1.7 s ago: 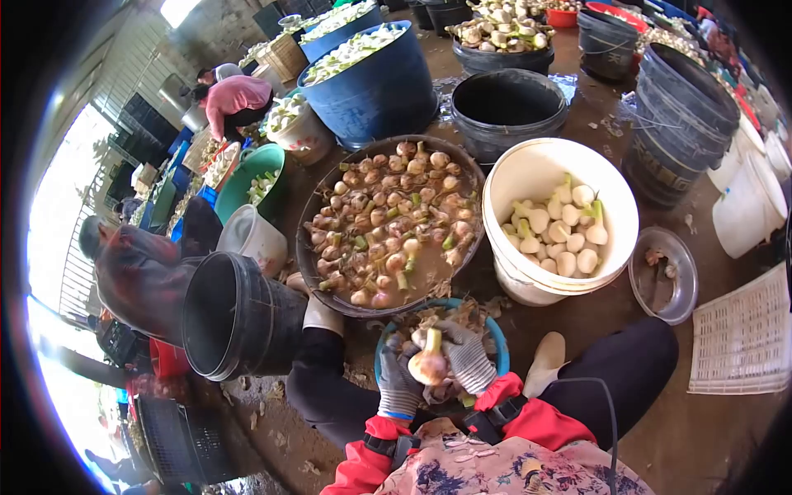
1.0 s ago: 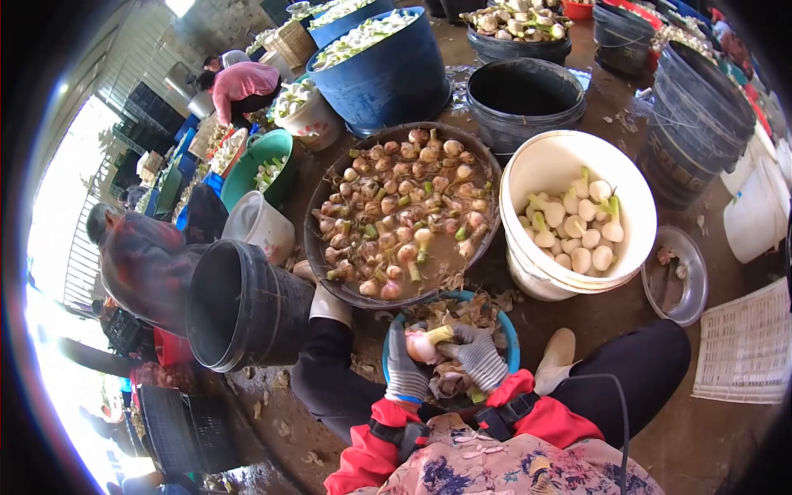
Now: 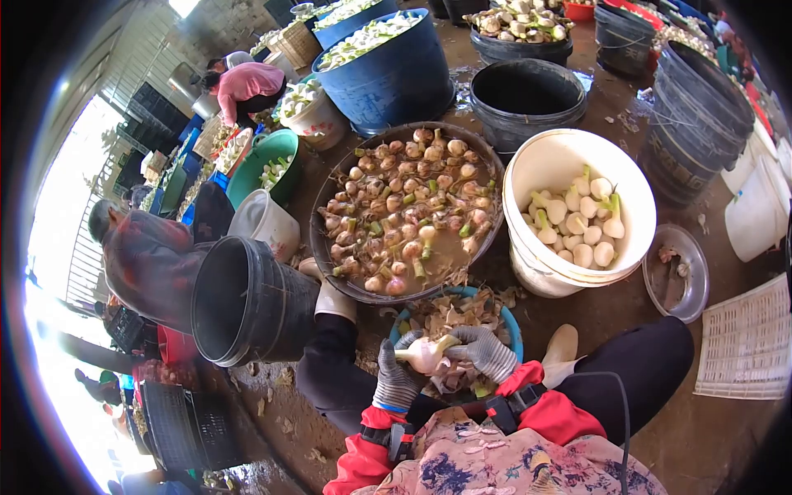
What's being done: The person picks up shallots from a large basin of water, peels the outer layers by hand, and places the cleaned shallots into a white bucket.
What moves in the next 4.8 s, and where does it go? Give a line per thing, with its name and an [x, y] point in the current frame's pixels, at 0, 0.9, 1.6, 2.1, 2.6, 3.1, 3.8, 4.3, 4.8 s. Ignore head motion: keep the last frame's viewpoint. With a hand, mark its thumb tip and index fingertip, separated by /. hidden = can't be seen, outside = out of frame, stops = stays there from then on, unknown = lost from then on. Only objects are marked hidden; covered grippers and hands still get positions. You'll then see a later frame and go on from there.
pinkish shallot with pale stem: [423, 355] [441, 358] [432, 342] [414, 344] [416, 316] [534, 65] hidden hidden hidden
shallot with long brownish stem: hidden hidden hidden hidden hidden hidden [479, 220] [444, 330] [449, 339]
small metal peeling knife: hidden hidden [443, 331] [444, 350] [447, 336] [451, 323] [466, 322] hidden hidden
left hand: [380, 342]/[417, 337] [439, 348]/[437, 336] [433, 346]/[426, 335] [389, 335]/[411, 330] [397, 305]/[412, 304] [471, 211]/[467, 222] [485, 242]/[474, 239] [455, 346]/[442, 314] [452, 349]/[446, 326]
right hand: [447, 352]/[442, 346] [454, 331]/[451, 313] [445, 333]/[444, 319] [438, 346]/[435, 326] [454, 351]/[450, 341] [453, 323]/[453, 311] [472, 319]/[472, 317] [458, 322]/[461, 302] [466, 331]/[466, 315]

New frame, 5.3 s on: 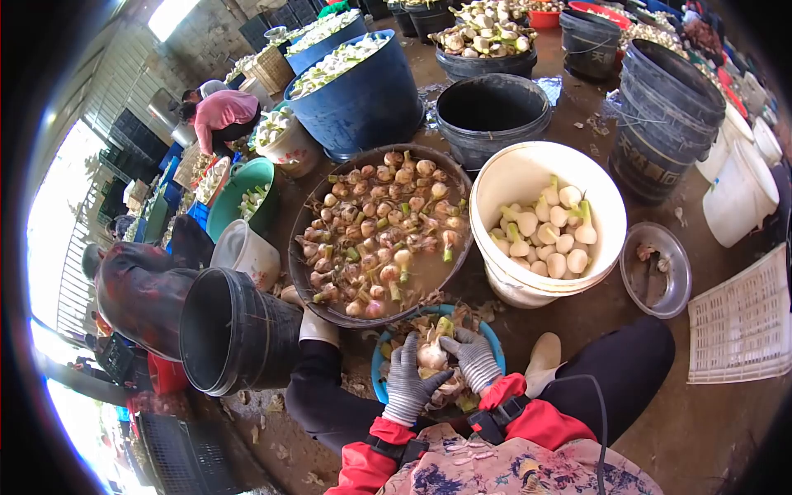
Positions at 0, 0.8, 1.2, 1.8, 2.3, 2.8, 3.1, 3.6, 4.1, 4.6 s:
shallot with long brownish stem: [432, 354] [420, 354] [418, 354] [412, 359] [383, 370] [402, 365] [395, 320] [581, 225] hidden hidden
pale shallot with green stem: [402, 257] [402, 257] [402, 257] [402, 257] [402, 257] [402, 257] [402, 257] [403, 257] [426, 310] [425, 353]
small metal peeling knife: hidden hidden hidden hidden hidden [426, 368] [416, 367] [432, 351] hidden hidden
left hand: [447, 373]/[413, 336] [422, 366]/[412, 346] [395, 342]/[426, 344] [389, 348]/[397, 341] [362, 369]/[373, 363] [416, 368]/[402, 356] [395, 322]/[395, 314] [414, 269]/[409, 254] [410, 299]/[412, 294] [439, 366]/[419, 337]
right hand: [442, 340]/[436, 339] [432, 349]/[426, 339] [442, 342]/[435, 337] [438, 340]/[440, 321] [478, 317]/[477, 304] [420, 369]/[419, 353] [422, 380]/[420, 372] [429, 349]/[432, 349] [436, 322]/[446, 300] [436, 342]/[435, 325]

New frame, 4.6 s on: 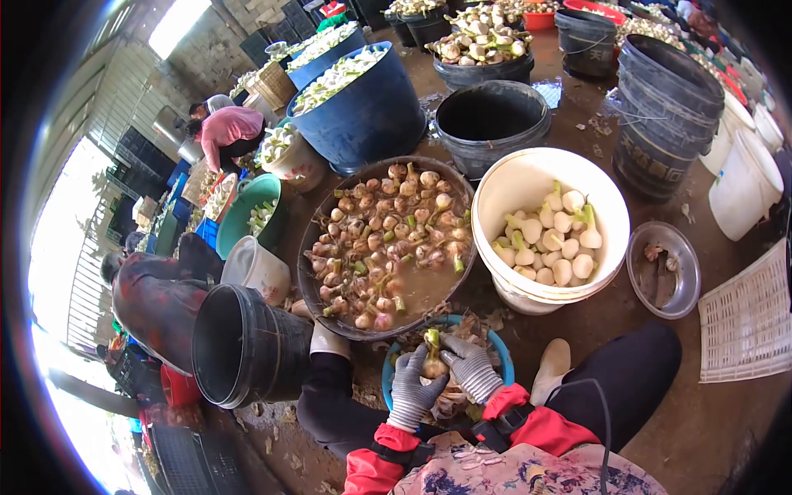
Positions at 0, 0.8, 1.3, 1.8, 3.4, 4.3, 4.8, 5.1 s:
pale shallot with green stem: [433, 364] [437, 369] [434, 362] [430, 360] [426, 385] [408, 319] [491, 116] hidden
pink shallot with yellow-green stem: [394, 287] [394, 287] [394, 287] [394, 287] [394, 287] [394, 287] [394, 287] [403, 303]
left hand: [446, 376]/[425, 349] [436, 379]/[420, 354] [444, 372]/[427, 350] [417, 363]/[427, 347] [426, 388]/[418, 363] [400, 307]/[405, 302] [401, 241]/[396, 236] [425, 300]/[412, 289]
right hand: [442, 353]/[441, 336] [446, 357]/[442, 340] [446, 351]/[439, 343] [452, 348]/[446, 338] [430, 366]/[430, 351] [440, 358]/[441, 346] [443, 346]/[440, 342] [442, 342]/[441, 336]

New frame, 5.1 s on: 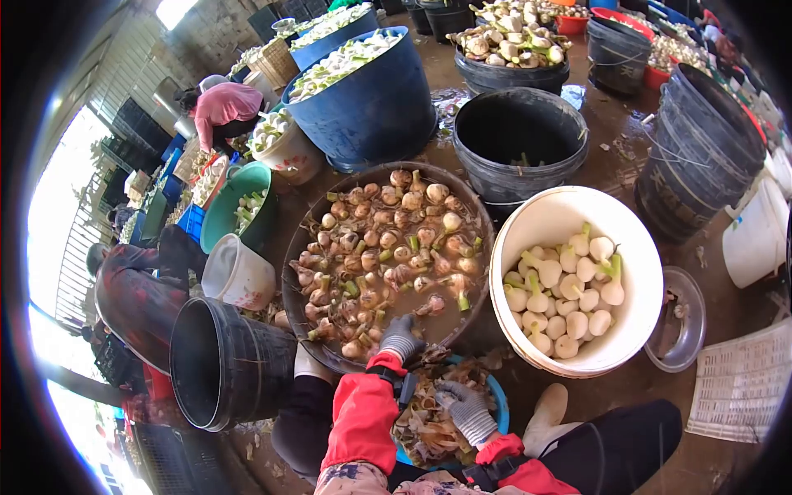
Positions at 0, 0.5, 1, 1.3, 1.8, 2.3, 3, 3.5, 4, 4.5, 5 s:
pink shallot with yellow-green stem: [407, 356] [418, 394] [435, 426] [431, 426] [409, 420] [405, 415] [391, 415] [348, 418] [434, 269] [520, 159] hidden
purplish shallot with short stem: [433, 304] [433, 304] [433, 304] [433, 304] [433, 304] [433, 304] [433, 304] [433, 304] [433, 325] [432, 348] [432, 374]
small metal peeling knife: hidden hidden hidden hidden hidden hidden hidden hidden [440, 415] [451, 397] hidden
left hand: [422, 336]/[407, 321] [418, 405]/[417, 383] [451, 446]/[427, 427] [445, 444]/[426, 427] [379, 429]/[407, 415] [360, 408]/[389, 393] [379, 425]/[379, 411] [325, 424]/[348, 418] [452, 295]/[445, 277] [453, 304]/[444, 296] [422, 383]/[430, 361]
right hand: [439, 395]/[438, 386] [438, 403]/[440, 388] [447, 411]/[443, 392] [439, 420]/[440, 397] [436, 426]/[430, 407] [427, 427]/[430, 410] [446, 412]/[446, 400] [492, 395]/[492, 376] [436, 415]/[434, 407] [449, 391]/[447, 384] [456, 388]/[454, 380]

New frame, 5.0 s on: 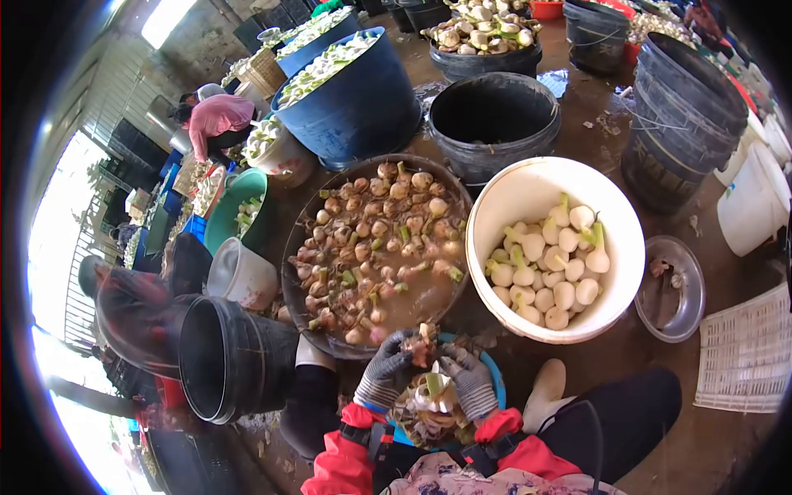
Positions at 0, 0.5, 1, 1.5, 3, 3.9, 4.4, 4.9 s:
purplish shallot with short stem: [420, 348] [421, 405] [407, 398] [409, 401] [396, 420] [407, 405] [370, 400] [385, 392]
left hand: [406, 353]/[415, 334] [431, 417]/[419, 391] [392, 402]/[394, 382] [386, 392]/[390, 377] [390, 405]/[395, 401] [404, 392]/[393, 393] [366, 391]/[372, 393] [361, 385]/[386, 382]
right hand: [444, 361]/[442, 353] [429, 391]/[425, 375] [431, 394]/[422, 377] [417, 402]/[417, 395] [413, 411]/[408, 392] [419, 393]/[413, 376] [429, 396]/[421, 373] [424, 399]/[424, 386]

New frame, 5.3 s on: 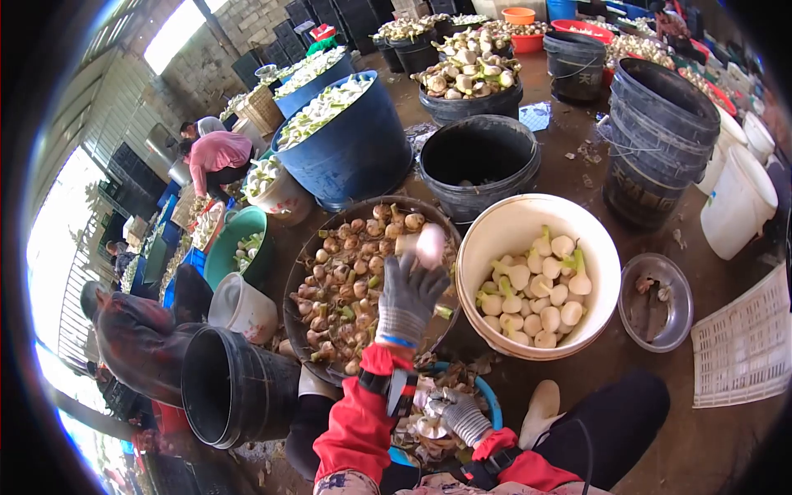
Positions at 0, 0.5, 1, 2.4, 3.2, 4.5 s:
tan shallot with green stem: [423, 334] [420, 365] [415, 399] [408, 412] [397, 407] [381, 434]
left hand: [388, 260]/[416, 252] [436, 323]/[440, 311] [404, 402]/[414, 386] [387, 408]/[398, 396] [336, 376]/[361, 369] [394, 430]/[382, 415]
right hand: [430, 403]/[425, 397] [442, 381]/[440, 378] [430, 394]/[430, 377] [424, 411]/[418, 405] [410, 429]/[406, 422] [408, 439]/[407, 413]

